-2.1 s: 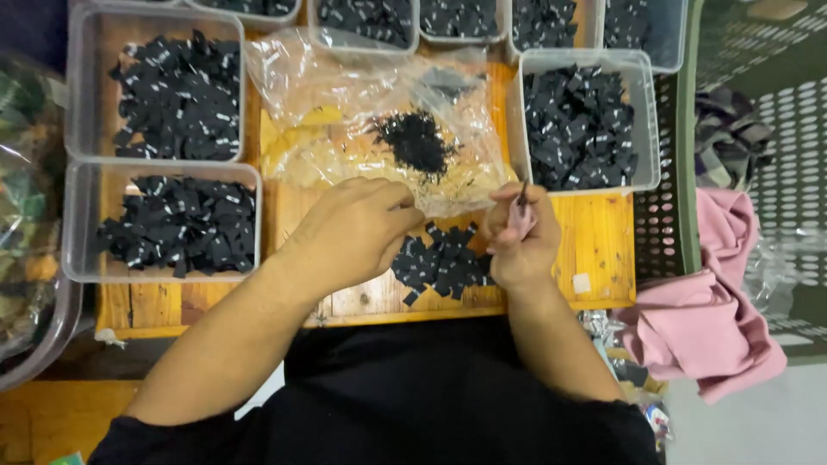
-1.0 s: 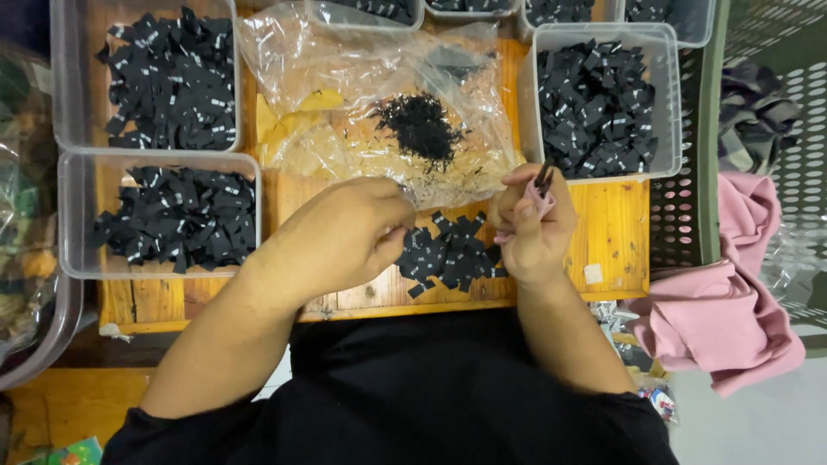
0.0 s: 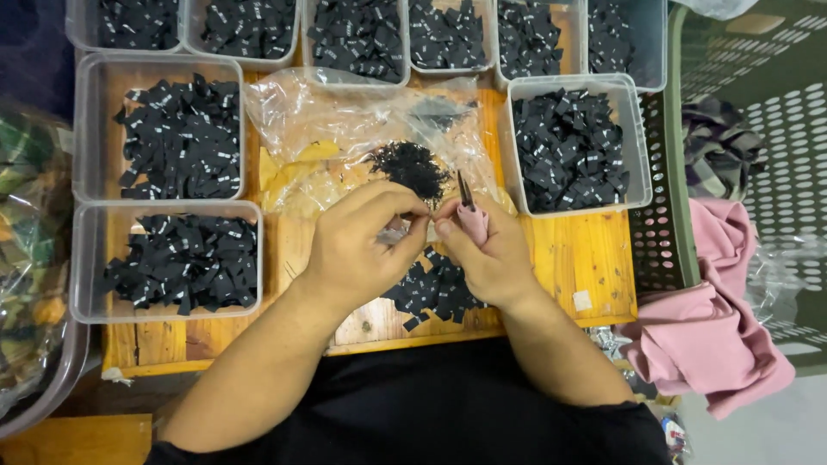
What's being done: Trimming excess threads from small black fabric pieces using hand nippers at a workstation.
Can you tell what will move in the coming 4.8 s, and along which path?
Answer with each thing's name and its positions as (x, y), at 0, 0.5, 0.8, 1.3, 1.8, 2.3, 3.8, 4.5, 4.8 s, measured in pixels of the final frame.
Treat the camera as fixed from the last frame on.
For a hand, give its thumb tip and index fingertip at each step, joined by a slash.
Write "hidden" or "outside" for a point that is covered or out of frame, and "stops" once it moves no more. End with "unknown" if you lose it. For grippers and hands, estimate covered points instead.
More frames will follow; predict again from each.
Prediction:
pink-handled thread nippers: (469, 213) (481, 211) (480, 215) (469, 223) (448, 226) (443, 228) (439, 230) (436, 224) (452, 211)
small black fabric label: (430, 214) (445, 213) (437, 219) (432, 224) (421, 203) (423, 203) (420, 203) (420, 200) (421, 196)
left hand: (429, 207)/(432, 212) (428, 220)/(444, 218) (422, 222)/(435, 207) (422, 232)/(430, 220) (414, 211)/(418, 199) (418, 211)/(425, 201) (418, 210)/(421, 205) (413, 207)/(418, 204) (408, 202)/(416, 196)
right hand: (437, 219)/(434, 216) (450, 216)/(448, 211) (444, 218)/(444, 214) (433, 228)/(435, 224) (453, 226)/(435, 238) (449, 228)/(435, 240) (449, 228)/(435, 244) (445, 221)/(435, 248) (465, 212)/(447, 246)

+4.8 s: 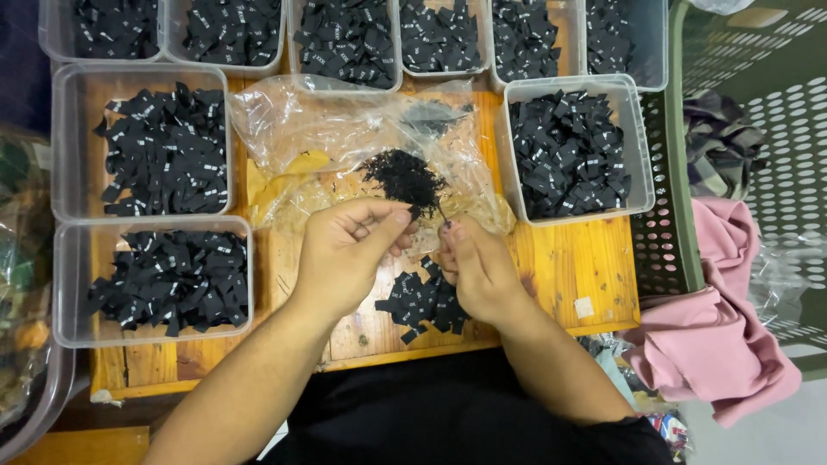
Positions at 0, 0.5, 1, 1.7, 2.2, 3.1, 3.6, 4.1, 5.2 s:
pink-handled thread nippers: (447, 225) (449, 224) (450, 223) (445, 225) (435, 230) (433, 235) (433, 235) (440, 226) (434, 234)
left hand: (401, 218)/(409, 210) (411, 215)/(411, 202) (402, 221)/(401, 198) (405, 219)/(403, 201) (403, 219)/(400, 209) (408, 221)/(391, 198) stops
right hand: (460, 225)/(443, 260) (466, 222)/(445, 256) (466, 222)/(442, 252) (459, 225)/(439, 255) (450, 228)/(431, 255) (446, 236)/(428, 255) (442, 235)/(429, 253) (458, 226)/(434, 256) (448, 231)/(432, 257)

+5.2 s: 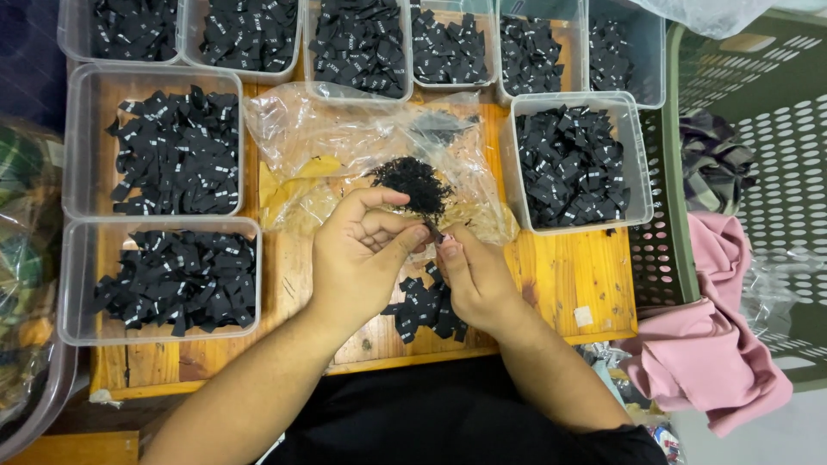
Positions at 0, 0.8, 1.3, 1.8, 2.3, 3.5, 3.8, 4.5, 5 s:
pink-handled thread nippers: (442, 239) (471, 228) (471, 234) (369, 284) (504, 193) (495, 282) (487, 278) (474, 263) (481, 260)
small black fabric label: (428, 226) (388, 225) (183, 206) hidden hidden hidden hidden hidden hidden
tiny black fabric scrap: (609, 232) (609, 232) (609, 232) (609, 232) (483, 206) hidden hidden hidden hidden
left hand: (419, 230)/(404, 200) (383, 232)/(384, 212) (201, 204)/(209, 192) (224, 403)/(225, 375) (243, 389)/(239, 365) (366, 317)/(372, 275) (375, 319)/(392, 286) (375, 299)/(366, 281) (382, 299)/(385, 285)
right hand: (456, 237)/(439, 262) (481, 226)/(462, 252) (490, 239)/(459, 255) (346, 302)/(348, 272) (463, 207)/(490, 198) (478, 283)/(478, 274) (463, 281)/(472, 273) (450, 271)/(460, 272) (453, 271)/(463, 268)

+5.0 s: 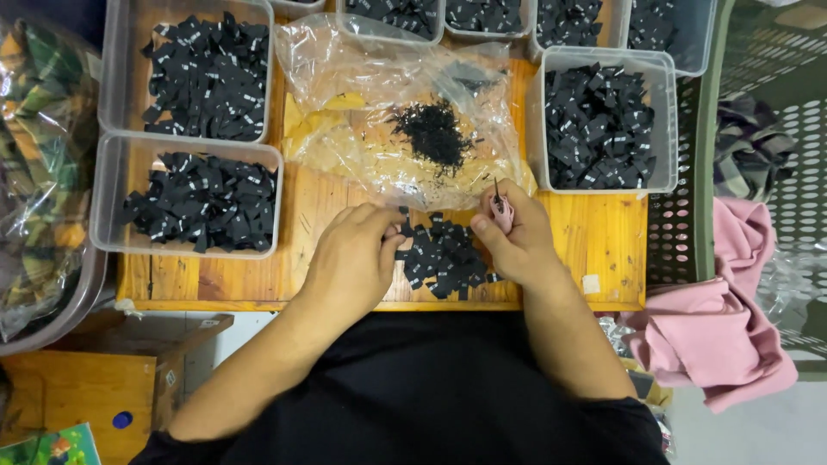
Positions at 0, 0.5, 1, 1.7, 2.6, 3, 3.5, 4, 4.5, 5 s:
pink-handled thread nippers: (500, 208) (504, 189) (495, 154) (487, 168) (451, 181) (450, 180) (447, 179) (464, 164) (452, 169) (457, 168)
small black fabric label: (392, 232) (441, 169) (459, 155) (448, 165) (432, 153) (434, 157) (433, 155) stops
left hand: (399, 238)/(403, 225) (431, 176)/(441, 169) (440, 153)/(460, 152) (439, 165)/(449, 151) (420, 153)/(427, 147) (426, 160)/(429, 153) (425, 159)/(429, 153) (427, 155)/(430, 146) stops
right hand: (471, 216)/(481, 216) (507, 189)/(481, 197) (463, 167)/(460, 166) (452, 169)/(451, 163) (455, 182)/(441, 198) (452, 178)/(436, 191) (454, 180)/(442, 196) (471, 166)/(460, 196) (460, 170)/(450, 202) (459, 171)/(452, 199)

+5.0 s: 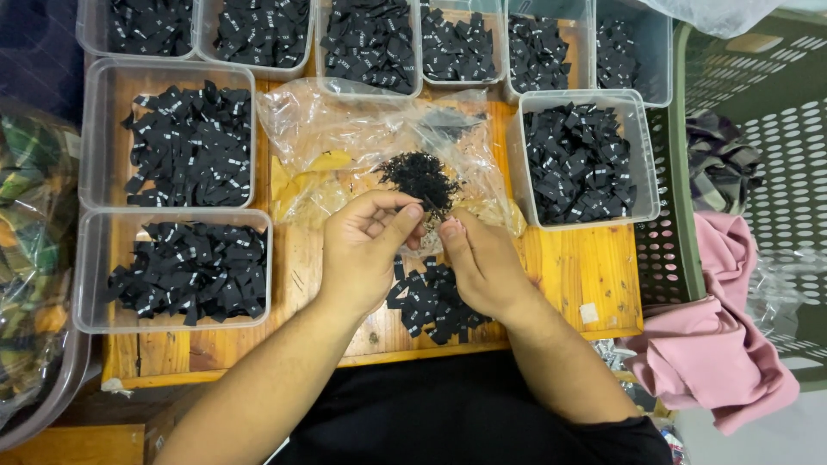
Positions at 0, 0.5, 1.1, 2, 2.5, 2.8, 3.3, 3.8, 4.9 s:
pink-handled thread nippers: (447, 218) (465, 208) (443, 222) (471, 208) (451, 224) (464, 213) (445, 224) (441, 227) (460, 215)
small black fabric label: (424, 204) (394, 206) (404, 196) (403, 205) (403, 203) (397, 199) (407, 194) (413, 201) (400, 193)
left hand: (416, 207)/(417, 201) (406, 204)/(390, 202) (400, 198)/(404, 184) (400, 206)/(393, 199) (408, 207)/(404, 189) (407, 203)/(406, 183) (402, 196)/(405, 183) (411, 203)/(410, 192) (392, 206)/(400, 186)
right hand: (450, 221)/(445, 247) (478, 194)/(456, 230) (430, 233)/(439, 222) (480, 209)/(452, 218) (433, 232)/(450, 222) (468, 219)/(448, 235) (448, 227)/(439, 243) (439, 229)/(435, 239) (468, 214)/(448, 240)

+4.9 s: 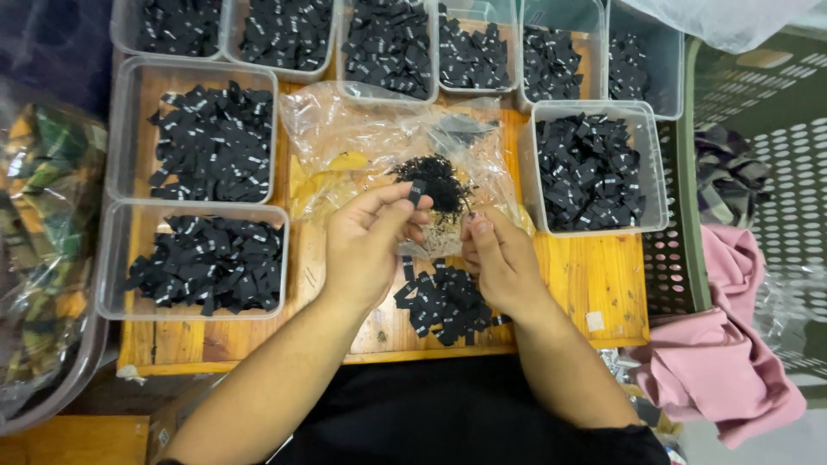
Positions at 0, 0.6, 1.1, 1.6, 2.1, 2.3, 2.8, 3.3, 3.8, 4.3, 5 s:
small black fabric label: (416, 194) (369, 74) hidden hidden hidden hidden hidden hidden hidden hidden hidden
small black fabric label: hidden (380, 297) (380, 297) (383, 295) (385, 294) (397, 270) (436, 200) (431, 213) (447, 220) (451, 233) (443, 227)
left hand: (408, 206)/(416, 187) (394, 67)/(394, 68) (423, 132)/(422, 101) (385, 293)/(389, 278) (380, 301)/(387, 276) (396, 279)/(404, 257) (433, 211)/(427, 173) (425, 211)/(430, 192) (436, 222)/(429, 212) (447, 237)/(448, 223) (439, 229)/(445, 222)
right hand: (481, 217)/(460, 242) (483, 225)/(471, 250) (479, 232)/(467, 248) (483, 226)/(462, 241) (483, 226)/(462, 241) (484, 224)/(464, 239) (481, 224)/(462, 237) (474, 224)/(457, 234) (455, 227)/(457, 220) (454, 230)/(455, 224) (474, 230)/(460, 227)

